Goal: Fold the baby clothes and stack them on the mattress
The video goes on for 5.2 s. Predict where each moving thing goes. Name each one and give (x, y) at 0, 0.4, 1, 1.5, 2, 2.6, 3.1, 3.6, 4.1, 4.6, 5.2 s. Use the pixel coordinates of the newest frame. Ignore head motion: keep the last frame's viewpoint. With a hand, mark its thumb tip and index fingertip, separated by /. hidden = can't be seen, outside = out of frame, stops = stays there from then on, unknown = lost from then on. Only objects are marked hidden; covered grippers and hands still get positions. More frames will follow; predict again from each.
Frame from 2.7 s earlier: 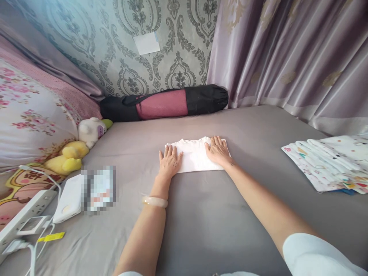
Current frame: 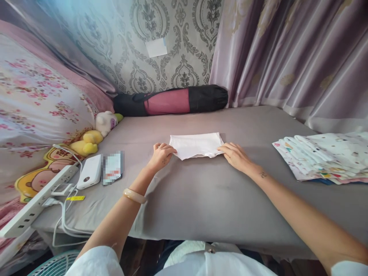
left hand: (170, 153)/(177, 153) (175, 155)/(177, 157) (196, 144)/(193, 138) (196, 141)/(195, 137) (195, 141)/(193, 137) (189, 140)/(184, 136) (184, 139)/(180, 136) (180, 138)/(176, 137) (193, 141)/(187, 136) (189, 145)/(183, 139) (191, 152)/(187, 144)
right hand: (225, 152)/(216, 151) (224, 155)/(217, 156) (199, 146)/(197, 138) (199, 142)/(197, 136) (201, 142)/(200, 136) (205, 140)/(207, 135) (209, 139)/(211, 134) (214, 139)/(216, 134) (201, 143)/(201, 136) (193, 148)/(193, 140) (198, 147)/(196, 139)

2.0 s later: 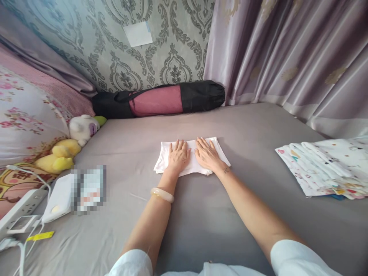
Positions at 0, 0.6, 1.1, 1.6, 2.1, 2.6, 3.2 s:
left hand: (189, 149)/(187, 143) (182, 148)/(176, 143) (177, 147)/(172, 143) (172, 146)/(168, 143) (187, 150)/(180, 143) (183, 155)/(176, 147) (185, 164)/(180, 153)
right hand: (196, 150)/(195, 141) (201, 147)/(202, 140) (205, 146)/(207, 139) (211, 145)/(213, 139) (196, 152)/(196, 142) (188, 158)/(187, 147) (193, 157)/(191, 147)

